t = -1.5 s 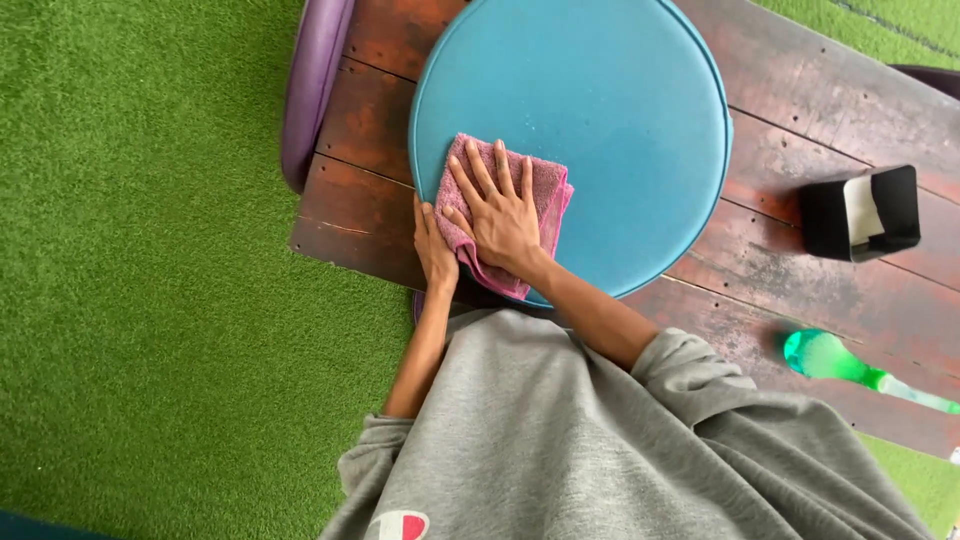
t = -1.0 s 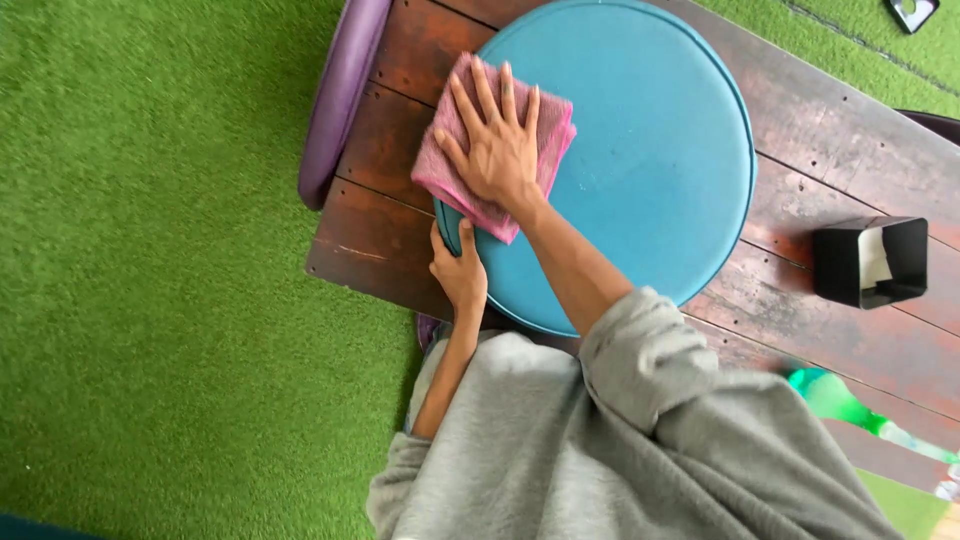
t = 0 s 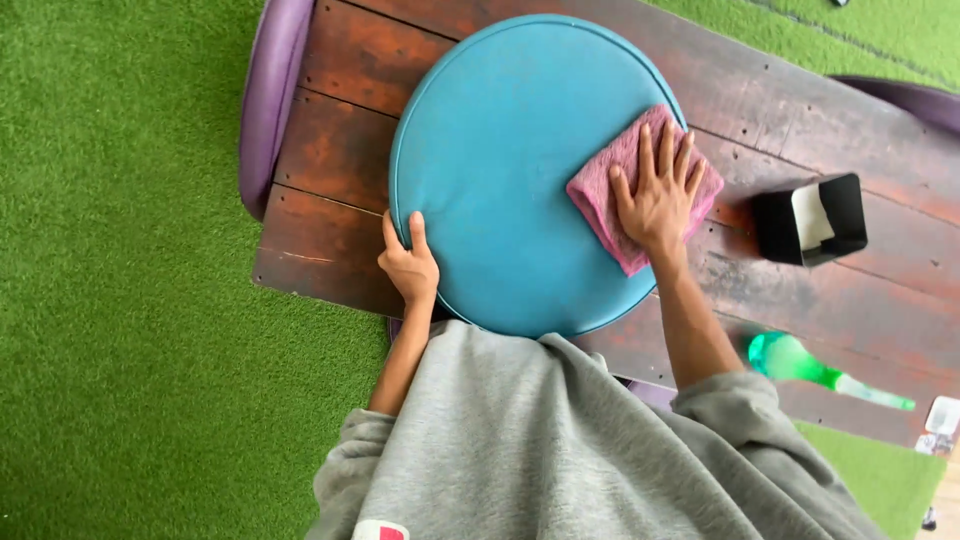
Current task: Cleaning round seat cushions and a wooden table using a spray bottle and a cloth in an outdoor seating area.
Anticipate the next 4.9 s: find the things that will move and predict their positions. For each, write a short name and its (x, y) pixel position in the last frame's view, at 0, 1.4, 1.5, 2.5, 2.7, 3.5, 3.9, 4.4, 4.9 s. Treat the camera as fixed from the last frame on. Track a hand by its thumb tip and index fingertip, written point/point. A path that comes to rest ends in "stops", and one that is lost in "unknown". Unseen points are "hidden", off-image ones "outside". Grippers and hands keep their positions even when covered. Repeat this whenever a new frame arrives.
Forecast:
round teal seat cushion: (542, 175) (559, 198) (558, 196) (556, 183) (551, 179) (546, 183) (547, 179) (554, 178) (553, 173)
pink cleaning cloth: (645, 189) (494, 262) (484, 243) (639, 101) (671, 177) (466, 185) (593, 113) (563, 286) (469, 124)
left hand: (413, 215)/(395, 210) (397, 228)/(409, 202) (396, 228)/(408, 203) (422, 225)/(401, 208) (416, 222)/(401, 204) (425, 237)/(406, 206) (442, 228)/(404, 204) (424, 229)/(408, 202) (443, 226)/(403, 202)
right hand: (611, 170)/(642, 128) (444, 267)/(452, 216) (432, 246)/(437, 196) (621, 74)/(643, 35) (656, 157)/(677, 125) (424, 178)/(427, 132) (564, 87)/(598, 46) (529, 288)/(541, 246) (417, 120)/(414, 73)

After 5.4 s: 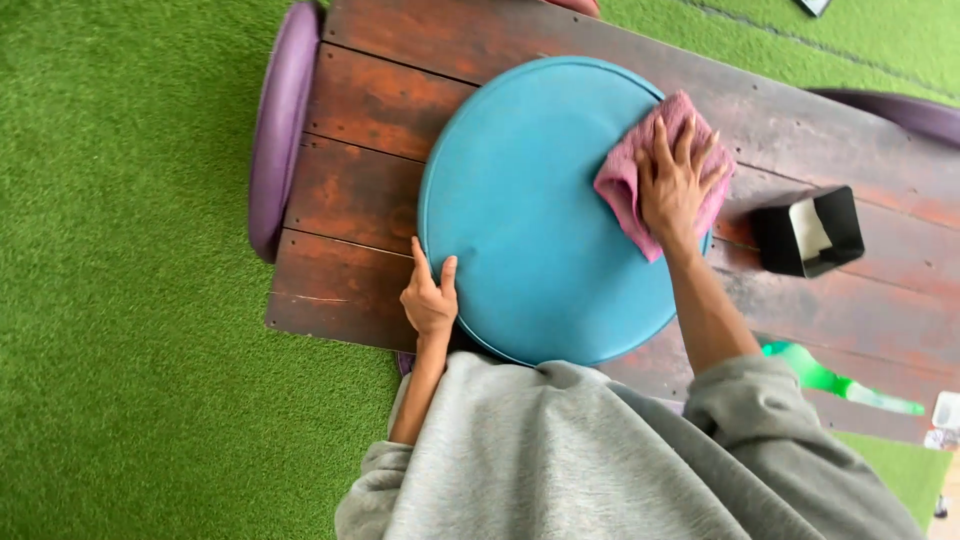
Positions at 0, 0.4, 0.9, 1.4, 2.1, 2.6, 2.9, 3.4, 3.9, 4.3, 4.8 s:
round teal seat cushion: (562, 212) (567, 209) (562, 197) (569, 220) (573, 213) (574, 226) (578, 224) (578, 224) (579, 222) (576, 225) (535, 218)
pink cleaning cloth: (665, 175) (558, 315) (499, 138) (661, 277) (518, 133) (661, 263) (551, 299) (542, 308) (632, 336) (731, 352) (698, 335)
left hand: (452, 261)/(415, 240) (450, 259)/(416, 238) (440, 257)/(410, 239) (443, 258)/(417, 240) (440, 259)/(414, 239) (437, 256)/(419, 237) (436, 255)/(419, 234) (437, 256)/(419, 236) (441, 259)/(424, 238) (444, 259)/(428, 237) (400, 243)/(382, 227)
right hand: (637, 157)/(656, 126) (517, 322)/(510, 286) (463, 123)/(457, 83) (636, 255)/(656, 221) (493, 115)/(491, 75) (637, 237)/(654, 203) (514, 298)/(529, 255) (502, 386)/(507, 291) (599, 389)/(605, 317) (728, 364)/(742, 347) (731, 386)/(744, 380)

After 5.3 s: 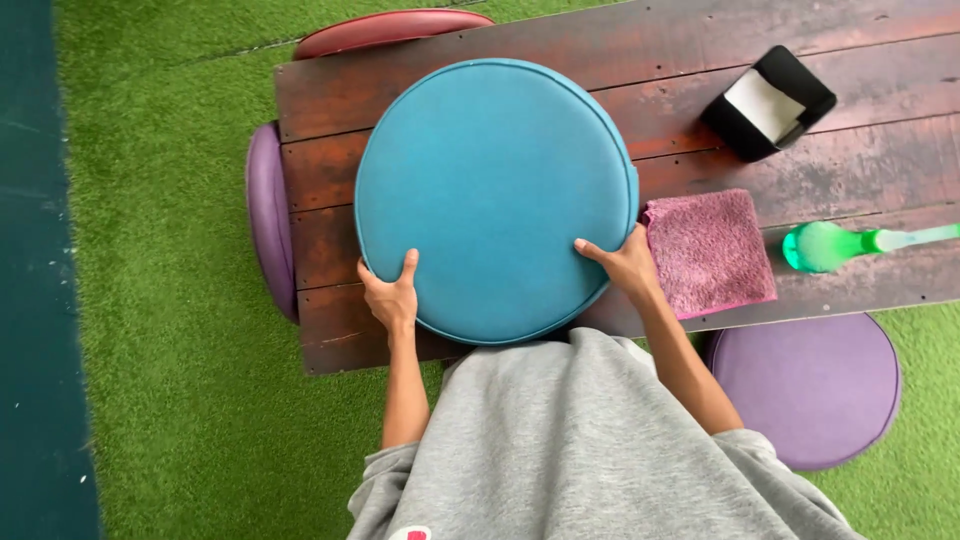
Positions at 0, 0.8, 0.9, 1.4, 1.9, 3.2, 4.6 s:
round teal seat cushion: (495, 201) (468, 225) (463, 222) (458, 219) (467, 213) (470, 200) (475, 203)
green spray bottle: (855, 243) (855, 243) (855, 243) (855, 243) (823, 244) (611, 321) (881, 264)
left hand: (412, 250)/(364, 257) (342, 243)/(356, 212) (347, 273)/(371, 235) (401, 311)/(401, 303) (395, 283)/(396, 274) (407, 272)/(394, 268) (409, 273)/(397, 270)
right hand: (576, 240)/(624, 216) (577, 229)/(567, 220) (579, 249)/(561, 225) (818, 231)/(917, 293) (824, 210)/(840, 190) (610, 329)/(592, 305) (917, 229)/(954, 232)

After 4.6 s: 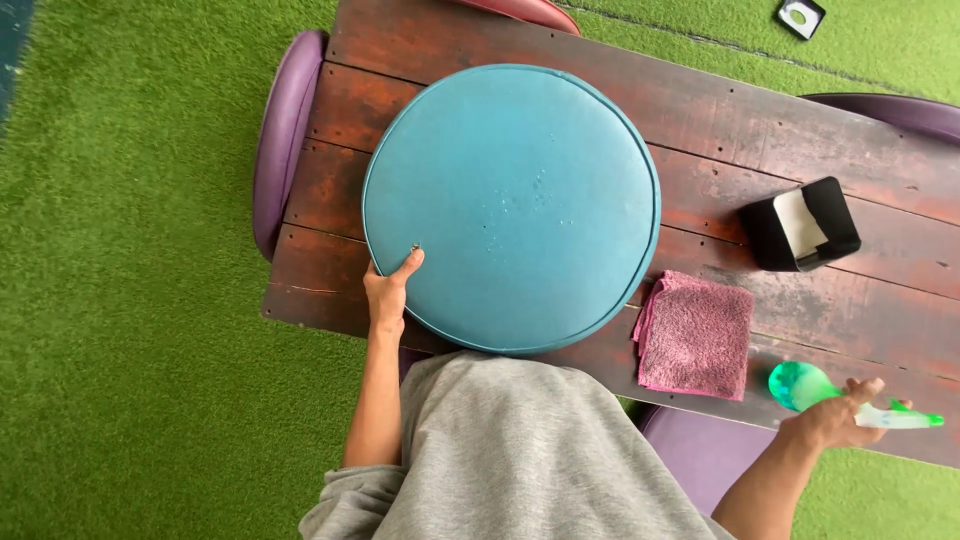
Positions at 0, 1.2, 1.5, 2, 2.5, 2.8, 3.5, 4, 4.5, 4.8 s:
round teal seat cushion: (511, 208) (508, 203) (509, 201) (510, 195) (496, 186) (487, 181) (510, 200) (513, 191) (501, 190) (501, 187)
pink cleaning cloth: (694, 336) (662, 224) (576, 243) (506, 289) (405, 217) (395, 165) (621, 156) (547, 296) (440, 244) (434, 171)
green spray bottle: (840, 401) (808, 369) stops
left hand: (420, 253)/(404, 243) (381, 250)/(372, 238) (385, 246)/(372, 240) (372, 267)/(379, 254) (369, 259)/(373, 252) (392, 249)/(377, 252) (397, 249)/(379, 249) (374, 250)/(376, 239) (346, 261)/(372, 240) (390, 243)/(372, 247)
right hand: (876, 381)/(903, 394) (615, 300)/(637, 265) (527, 227)/(548, 197) (449, 309)/(451, 264) (339, 224)/(330, 186) (326, 167)/(330, 127) (589, 118)/(607, 99) (492, 307)/(491, 268) (374, 257)/(358, 223) (372, 176)/(367, 133)

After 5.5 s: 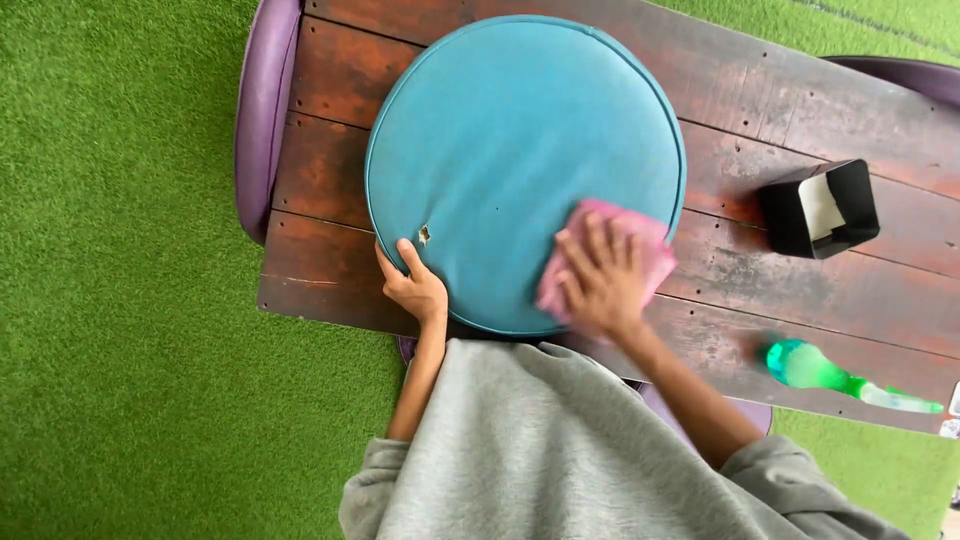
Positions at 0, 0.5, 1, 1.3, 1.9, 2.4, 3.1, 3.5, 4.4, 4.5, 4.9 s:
round teal seat cushion: (525, 174) (522, 169) (527, 179) (529, 180) (523, 185) (529, 182) (535, 178) (554, 196) (548, 181) (548, 165) (544, 167)
pink cleaning cloth: (605, 268) (544, 145) (610, 264) (464, 259) (425, 120) (468, 228) (507, 186) (534, 250) (576, 295) (586, 262) (629, 56)
left hand: (398, 244)/(379, 237) (398, 245)/(378, 237) (385, 247)/(381, 234) (387, 256)/(398, 241) (388, 239)/(391, 227) (388, 237)/(387, 221) (389, 239)/(386, 224) (422, 237)/(387, 224) (440, 238)/(390, 229) stops
right hand: (560, 272)/(559, 231) (486, 141)/(490, 91) (564, 267)/(564, 225) (411, 289)/(387, 262) (361, 137)/(357, 108) (417, 224)/(406, 185) (450, 207)/(455, 161) (476, 259)/(484, 213) (533, 307)/(531, 273) (544, 273)/(543, 238) (603, 31)/(607, 4)

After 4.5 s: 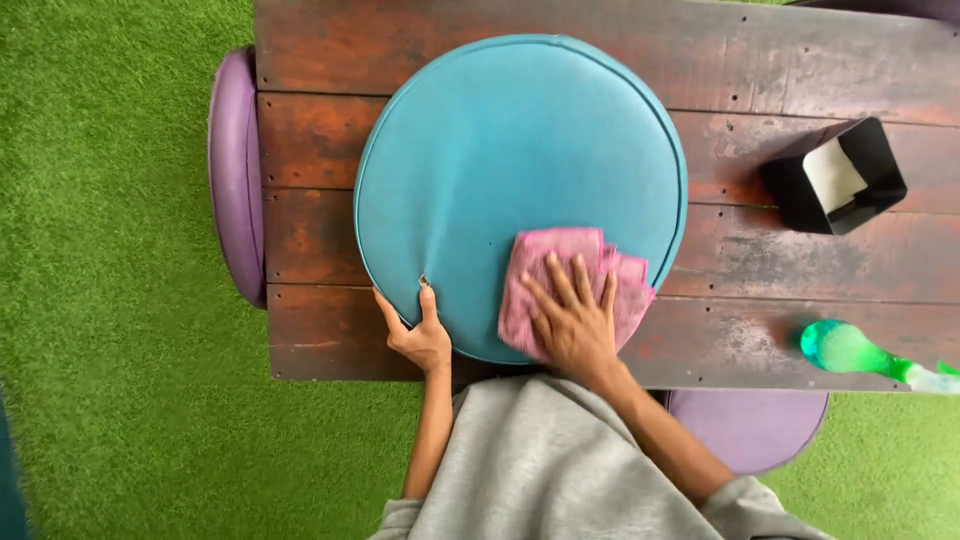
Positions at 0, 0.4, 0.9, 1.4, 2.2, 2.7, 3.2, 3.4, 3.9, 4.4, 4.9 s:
round teal seat cushion: (521, 198) (517, 201) (520, 211) (510, 197) (549, 196) (550, 199) (554, 203) (552, 211) (549, 208) (560, 227) (547, 221)
pink cleaning cloth: (573, 294) (581, 74) (611, 306) (656, 152) (603, 280) (544, 270) (608, 204) (678, 172) (431, 213) (588, 146) (518, 297)
left hand: (423, 294)/(374, 294) (423, 293)/(375, 296) (422, 288)/(372, 289) (419, 286)/(369, 299) (460, 314)/(450, 302) (483, 330)/(474, 318) (474, 326)/(473, 327) (477, 329)/(467, 351) (467, 327)/(469, 334) (457, 328)/(459, 330) (451, 327)/(449, 320)
right hand: (532, 311)/(525, 276) (547, 57)/(550, 26) (587, 311)/(588, 277) (627, 143)/(637, 108) (592, 297)/(583, 269) (480, 325)/(485, 260) (570, 230)/(566, 189) (639, 162)/(663, 117) (407, 248)/(386, 213) (529, 163)/(545, 126) (534, 291)/(508, 280)

